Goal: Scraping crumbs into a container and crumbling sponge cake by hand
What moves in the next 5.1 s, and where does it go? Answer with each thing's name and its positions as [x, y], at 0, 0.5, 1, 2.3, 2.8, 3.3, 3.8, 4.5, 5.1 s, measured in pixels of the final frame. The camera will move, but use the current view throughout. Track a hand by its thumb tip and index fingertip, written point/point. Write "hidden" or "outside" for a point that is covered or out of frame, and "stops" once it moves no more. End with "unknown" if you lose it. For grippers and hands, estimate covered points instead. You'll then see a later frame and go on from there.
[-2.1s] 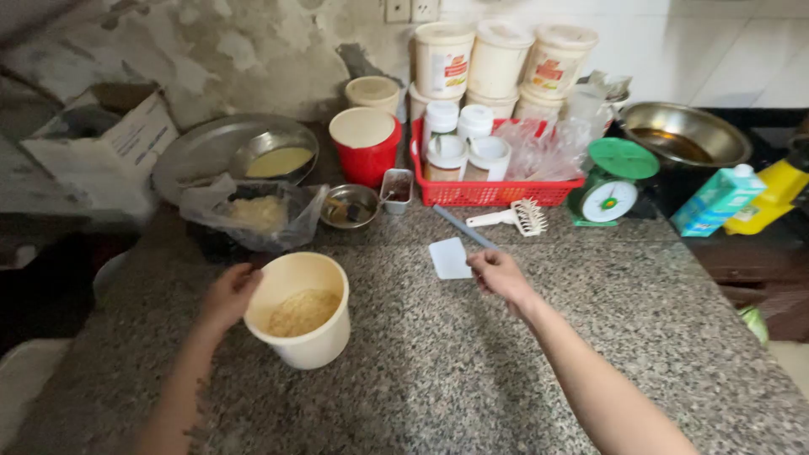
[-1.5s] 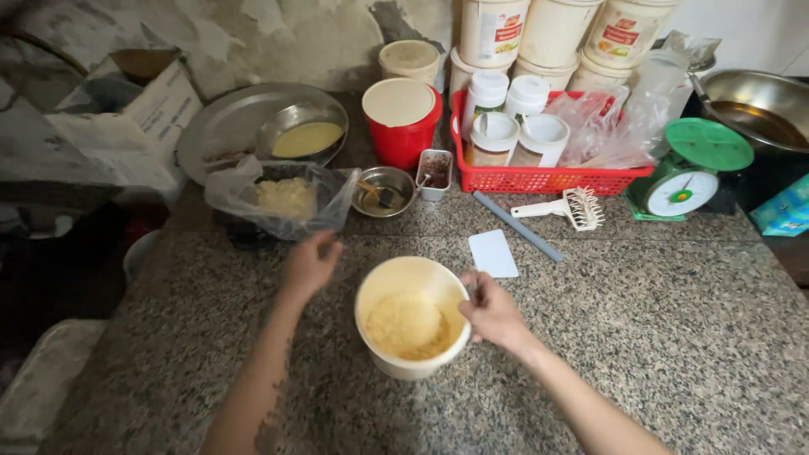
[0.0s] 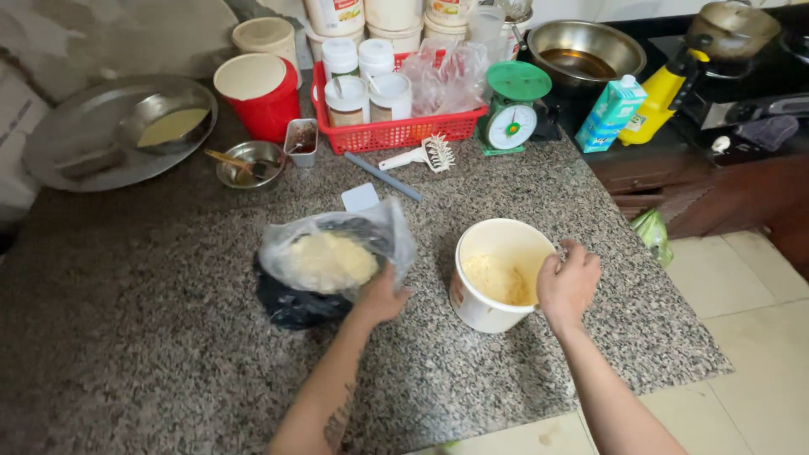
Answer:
white plastic tub of crumbs: [502, 274] [579, 318] stops
plastic bag of sponge cake: [332, 263] [395, 280] [416, 303] [402, 297] stops
small piece of sponge cake: hidden hidden hidden [389, 280] [474, 255] [546, 287] [540, 279] stops
left hand: [411, 288]/[392, 262] [389, 293]/[387, 279] [402, 356]/[400, 305] [399, 278]/[396, 271] [473, 254]/[475, 242] [531, 285]/[545, 262] [531, 266]/[536, 261] [533, 269]/[537, 261] [533, 268]/[535, 269]
right hand: [557, 259]/[566, 245] [415, 304]/[402, 293] [452, 301]/[463, 263] [583, 276]/[586, 256] [569, 251]/[542, 251] [557, 270]/[535, 269] [547, 278]/[537, 267] [548, 273]/[542, 273] [543, 272]/[538, 278]

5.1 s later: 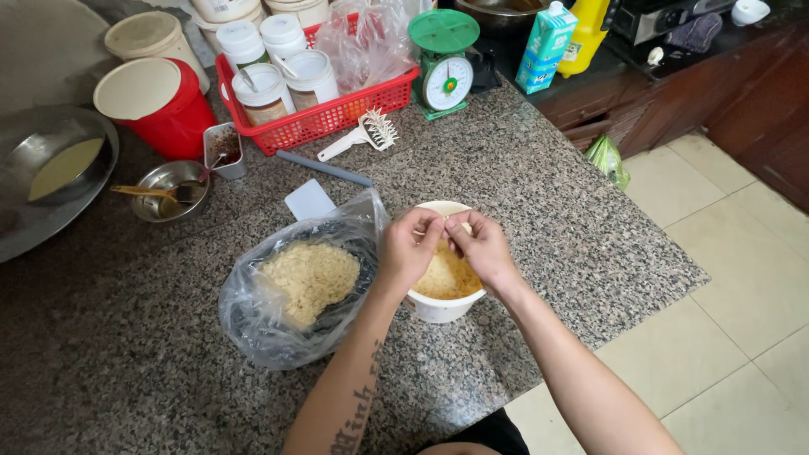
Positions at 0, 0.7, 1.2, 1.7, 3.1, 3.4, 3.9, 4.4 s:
small piece of sponge cake: [450, 224] [456, 219] [454, 218] [457, 220] [461, 225] stops

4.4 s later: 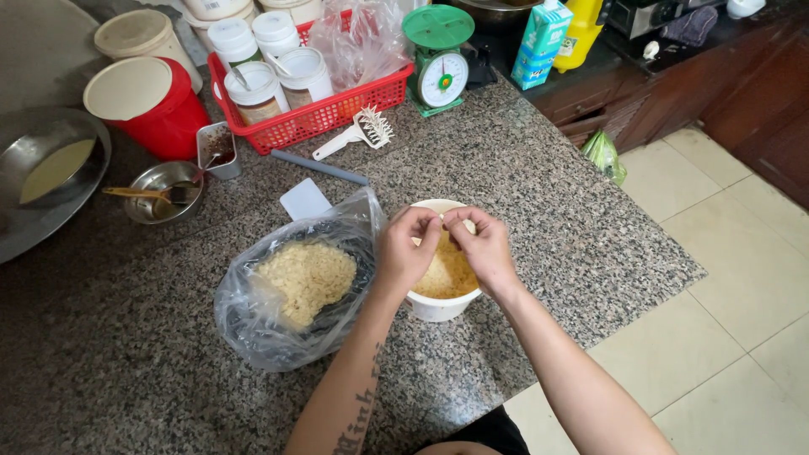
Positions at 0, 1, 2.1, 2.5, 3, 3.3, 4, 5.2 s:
left hand: [435, 221]/[435, 220] [429, 224]/[428, 227] [436, 220]/[433, 221] [434, 221]/[433, 222] [429, 220]/[429, 221] [441, 230]/[444, 225] [406, 208]/[412, 208] [438, 220]/[438, 210]
right hand: [447, 215]/[443, 215] [438, 219]/[437, 220] [448, 213]/[444, 219] [450, 213]/[445, 218] [448, 225]/[455, 198] [452, 228]/[450, 195] [451, 215]/[444, 217] [448, 220]/[448, 195]

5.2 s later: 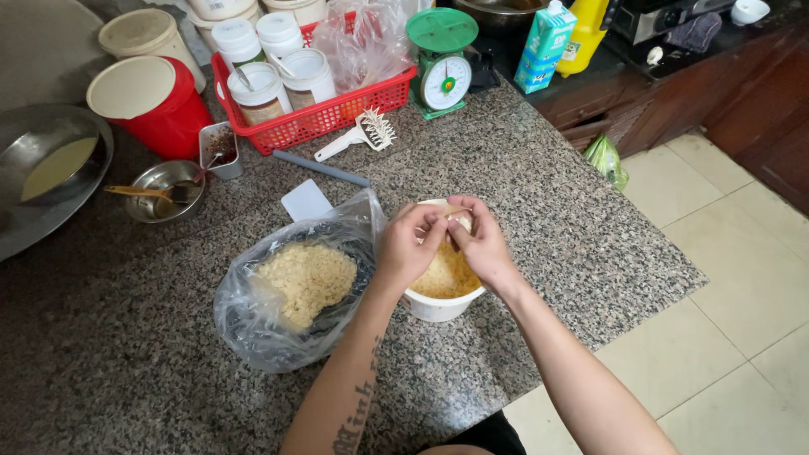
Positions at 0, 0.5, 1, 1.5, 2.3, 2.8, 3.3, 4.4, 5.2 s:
left hand: [440, 223]/[440, 213] [430, 218]/[431, 214] [426, 216]/[431, 214] [438, 226]/[441, 228] [430, 216]/[431, 220] [432, 222]/[432, 224] [419, 217]/[419, 218] [419, 214]/[421, 219] [451, 237]/[449, 227]
right hand: [450, 223]/[450, 197] [470, 208]/[462, 190] [455, 216]/[444, 209] [448, 234]/[445, 197] [446, 214]/[441, 221] [437, 219]/[438, 218] [455, 216]/[449, 218] [452, 215]/[447, 216] [463, 206]/[449, 193]

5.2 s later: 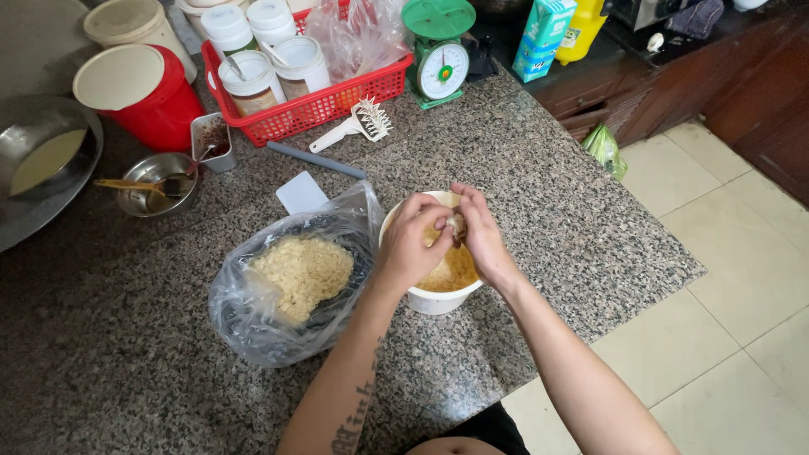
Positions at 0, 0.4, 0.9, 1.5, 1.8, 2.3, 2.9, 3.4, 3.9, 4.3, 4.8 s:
left hand: [450, 227]/[448, 217] [428, 211]/[433, 207] [436, 216]/[436, 215] [428, 211]/[428, 213] [424, 206]/[427, 209] [421, 206]/[423, 209] [418, 205]/[423, 206] [428, 208]/[429, 209] [437, 214]/[434, 218] [423, 208]/[423, 212] [428, 212]/[425, 216]
right hand: [463, 196]/[449, 182] [452, 219]/[440, 200] [448, 207]/[440, 211] [453, 205]/[447, 210] [449, 207]/[446, 205] [448, 208]/[443, 213] [451, 203]/[447, 206] [446, 211]/[441, 214] stops

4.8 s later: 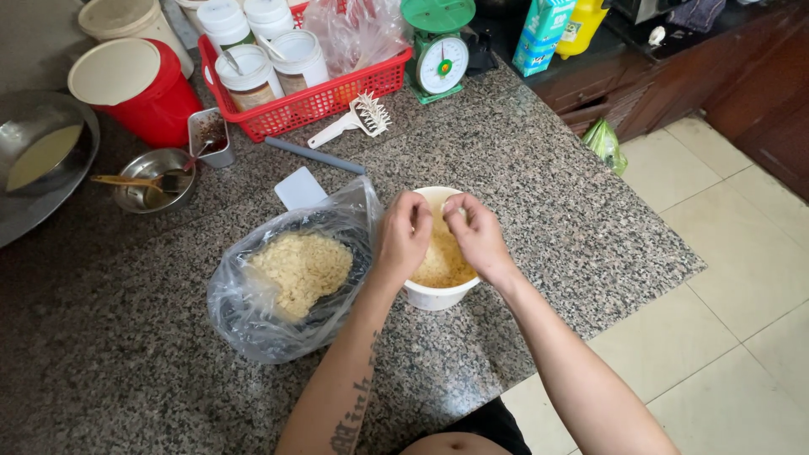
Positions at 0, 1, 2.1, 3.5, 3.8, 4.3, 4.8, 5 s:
right hand: [447, 207]/[442, 210] [440, 208]/[438, 210] [439, 205]/[436, 209] [451, 213]/[445, 193] [446, 214]/[438, 192] [442, 203]/[438, 201] [446, 202]/[443, 197] [439, 203]/[438, 201]

